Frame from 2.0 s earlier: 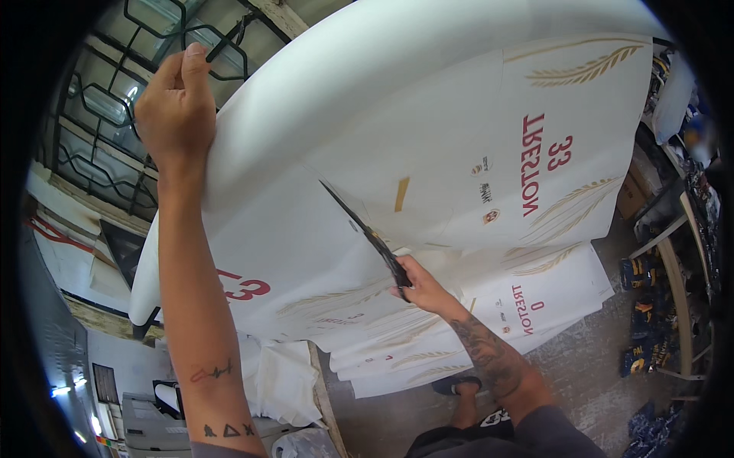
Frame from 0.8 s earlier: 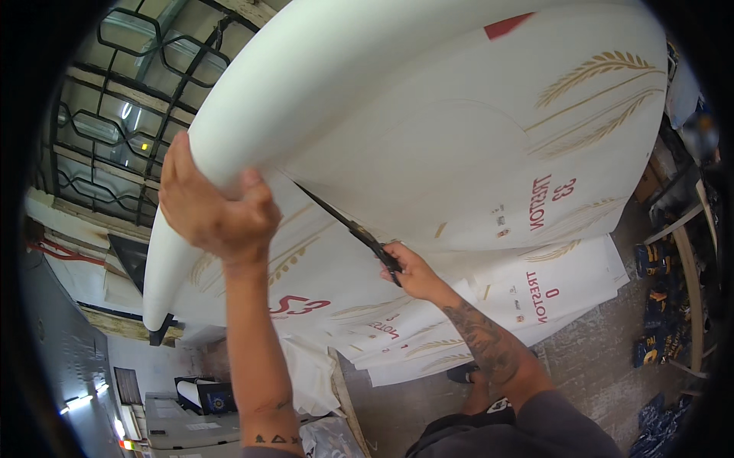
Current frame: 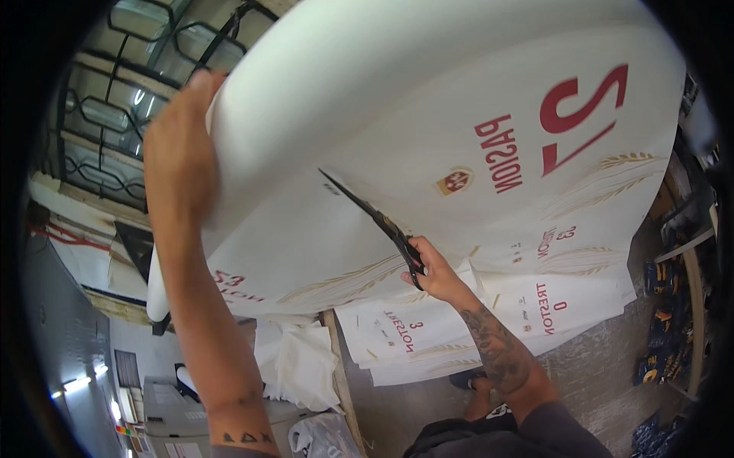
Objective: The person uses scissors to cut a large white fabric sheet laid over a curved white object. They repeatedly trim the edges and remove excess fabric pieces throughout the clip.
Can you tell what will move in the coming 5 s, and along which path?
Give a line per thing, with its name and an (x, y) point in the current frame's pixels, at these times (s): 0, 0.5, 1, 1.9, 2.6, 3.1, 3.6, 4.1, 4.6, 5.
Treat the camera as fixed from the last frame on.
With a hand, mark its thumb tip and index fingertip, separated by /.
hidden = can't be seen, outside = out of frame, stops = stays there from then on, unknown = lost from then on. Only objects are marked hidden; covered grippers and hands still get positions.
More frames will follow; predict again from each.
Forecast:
black scissors: (387, 226) (386, 229) (417, 272) (418, 243) (392, 225) (389, 223) (385, 217) (380, 205) (371, 205) (384, 210)
large roll of white printed sheet: (396, 177) (418, 160) (456, 193) (347, 189) (348, 203) (366, 186) (361, 180) (364, 120) (358, 99) (368, 104)
left hand: (217, 67)/(218, 72) (269, 142)/(200, 112) (207, 94)/(214, 110) (210, 93)/(217, 105) (215, 115)/(209, 111) (208, 97)/(203, 102) (310, 165)/(209, 123) (160, 63)/(170, 80) (210, 59)/(201, 71) (231, 77)/(187, 57)
right hand: (403, 276)/(405, 253) (407, 276)/(405, 254) (441, 313)/(430, 289) (429, 287)/(424, 264) (409, 283)/(405, 260) (403, 272)/(400, 250) (400, 268)/(398, 244) (400, 260)/(397, 240) (383, 247)/(381, 223) (400, 257)/(402, 236)

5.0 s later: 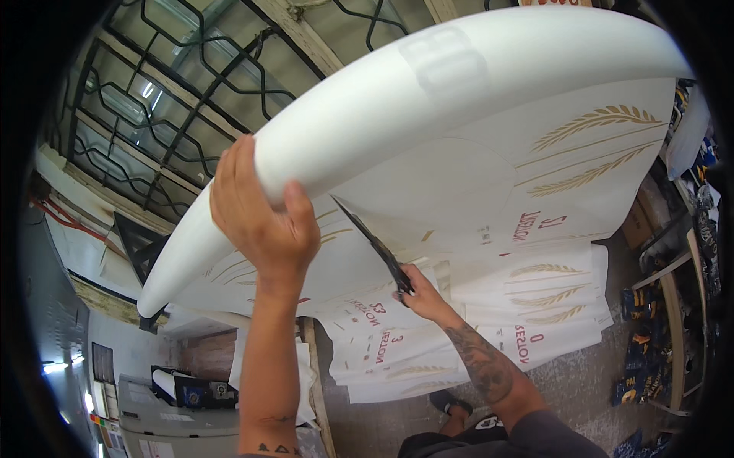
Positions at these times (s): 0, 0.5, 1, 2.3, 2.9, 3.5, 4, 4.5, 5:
black scissors: (381, 250) (373, 248) (366, 238) (360, 247) (402, 289) (382, 265) (375, 264) (366, 253) (368, 253)
large roll of white printed sheet: (396, 206) (390, 205) (378, 203) (385, 205) (384, 205) (379, 217) stops
left hand: (296, 162)/(254, 128) (262, 99)/(259, 118) (303, 149)/(260, 115) (326, 183)/(250, 133) (273, 157)/(246, 124) (280, 159)/(247, 130) (263, 95)/(261, 109) (296, 118)/(270, 107) (304, 158)/(260, 118)
right hand: (391, 291)/(394, 273) (385, 295)/(384, 273) (382, 286)/(381, 262) (375, 294)/(378, 270) (412, 329)/(410, 308) (392, 303)/(392, 285) (384, 311)/(385, 291) (377, 303)/(378, 284) (378, 303)/(380, 281)

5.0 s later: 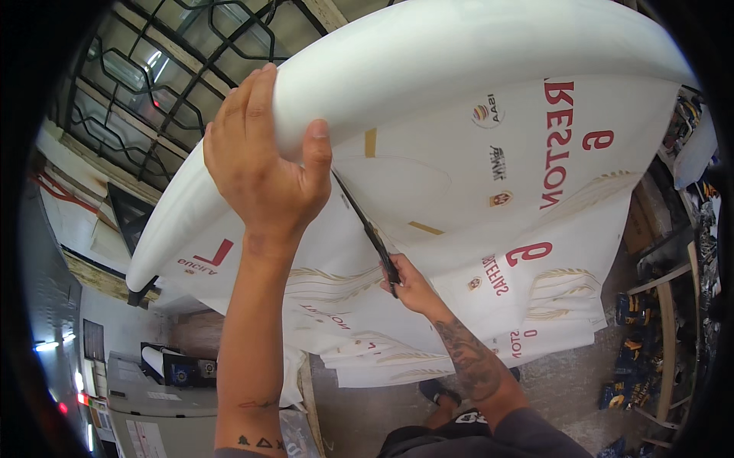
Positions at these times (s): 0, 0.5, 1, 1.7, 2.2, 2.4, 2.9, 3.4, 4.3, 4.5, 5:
black scissors: (373, 235) (375, 245) (386, 261) (373, 246) (435, 312) (494, 390) (554, 396) (429, 412) (311, 363) (314, 353) (280, 371)
large roll of white printed sheet: (390, 195) (385, 193) (387, 198) (412, 178) (401, 201) (398, 209) (410, 212) (410, 212) (420, 289) (391, 307) (387, 302)
left hand: (322, 121)/(276, 72) (255, 29)/(252, 49) (255, 139)/(229, 108) (237, 90)/(240, 97) (253, 142)/(222, 113) (298, 172)/(247, 159) (405, 441)/(400, 434) (397, 430)/(411, 419) (310, 357)/(305, 353) (309, 342)/(308, 342) (280, 359)/(281, 358)
right hand: (380, 287)/(384, 264) (380, 304)/(382, 280) (393, 315)/(395, 295) (383, 300)/(382, 277) (442, 346)/(439, 341) (499, 424)/(497, 419) (559, 421)/(559, 416) (465, 425)/(454, 422) (474, 317)/(482, 316) (475, 317)/(478, 319) (490, 325)/(494, 323)

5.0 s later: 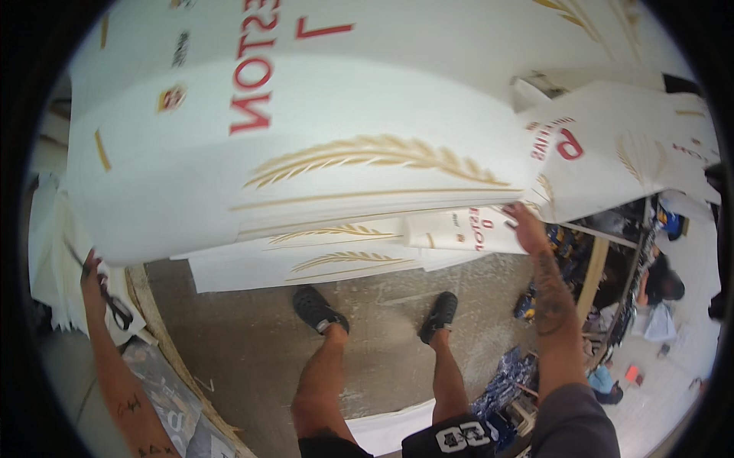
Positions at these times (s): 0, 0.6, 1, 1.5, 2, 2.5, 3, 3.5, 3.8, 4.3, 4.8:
black scissors: (101, 289) (411, 318) (424, 187) (426, 181) (430, 227) (600, 297) (475, 351) (605, 307) (673, 299) (610, 326) (676, 213)
large roll of white printed sheet: (356, 114) (483, 106) (503, 160) (532, 178) (579, 177) (645, 167) (639, 129) (663, 88) (663, 88) (663, 88) hidden
left hand: (95, 261)/(96, 256) (419, 315)/(412, 303) (435, 164)/(418, 154) (435, 151)/(426, 153) (433, 178)/(431, 178) (640, 242)/(620, 255) (491, 310)/(472, 329) (609, 314)/(593, 319) (678, 302)/(664, 301) unknown
right hand: (519, 211)/(511, 206) (540, 323)/(535, 323) (563, 255)/(561, 251) (568, 214)/(566, 213) (608, 232)/(607, 228) (655, 238)/(653, 234) (621, 254)/(621, 248) (586, 302)/(585, 295) (620, 349)/(620, 333) (592, 364)/(599, 350) (664, 267)/(662, 243)

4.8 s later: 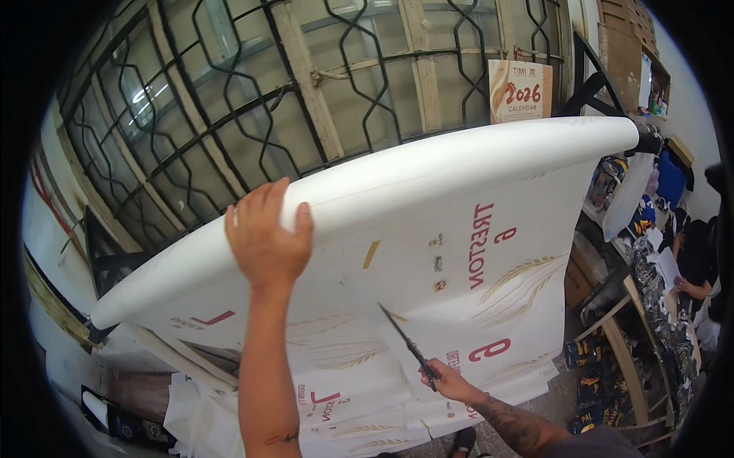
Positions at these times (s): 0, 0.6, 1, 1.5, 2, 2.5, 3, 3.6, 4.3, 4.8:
black scissors: (414, 349) (355, 288) (356, 273) (347, 288) (354, 296) (361, 301) (360, 303) (358, 299) (347, 304) (340, 297)
large roll of white printed sheet: (378, 269) (363, 266) (365, 263) (359, 258) (360, 261) (367, 266) (360, 263) (372, 256) (366, 263) (357, 264)
left hand: (303, 213)/(283, 186) (324, 214)/(296, 176) (305, 132)/(296, 145) (329, 173)/(305, 152) (342, 188)/(315, 151) (303, 134)/(304, 123) (326, 173)/(309, 146) (329, 196)/(302, 155) (319, 201)/(303, 160) (292, 138)/(286, 151)
right hand: (419, 384)/(422, 371) (357, 322)/(363, 302) (362, 316)/(364, 297) (349, 326)/(348, 306) (357, 340)/(356, 319) (366, 349)/(365, 328) (363, 340)/(362, 322) (359, 337)/(359, 318) (353, 343)/(354, 325) (347, 338)/(344, 318)

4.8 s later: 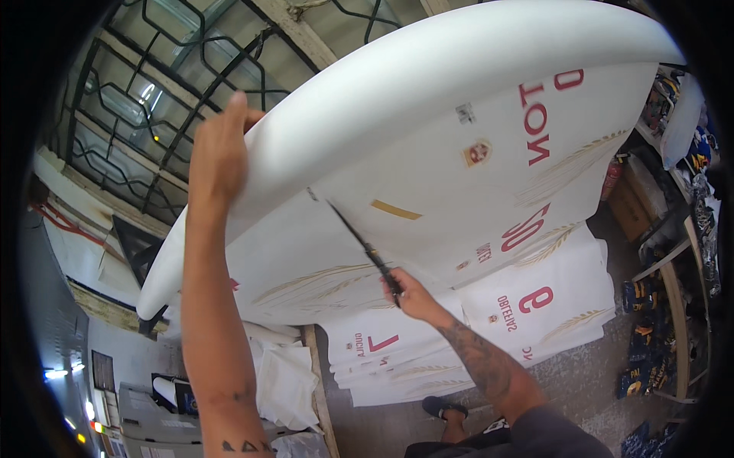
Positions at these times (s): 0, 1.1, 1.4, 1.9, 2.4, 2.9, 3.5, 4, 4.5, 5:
black scissors: (373, 254) (361, 238) (359, 239) (365, 242) (357, 238) (373, 239) (371, 237) (373, 246) (361, 238) (368, 245)
large roll of white printed sheet: (390, 212) (399, 205) (392, 199) (378, 202) (380, 220) (385, 211) (384, 212) (378, 211) (375, 207) (395, 197)
left hand: (247, 105)/(255, 117) (286, 149)/(257, 118) (257, 126)/(253, 119) (294, 142)/(258, 117) (307, 144)/(254, 109) (307, 154)/(254, 122) (298, 160)/(251, 126) (251, 123)/(237, 112) (246, 110)/(241, 124) (249, 146)/(238, 130)
right hand: (385, 299)/(378, 277) (387, 288)/(381, 269) (386, 286)/(379, 268) (375, 286)/(375, 264) (374, 292)/(377, 270) (383, 286)/(384, 264) (377, 282)/(382, 264) (376, 287)/(378, 269) stops

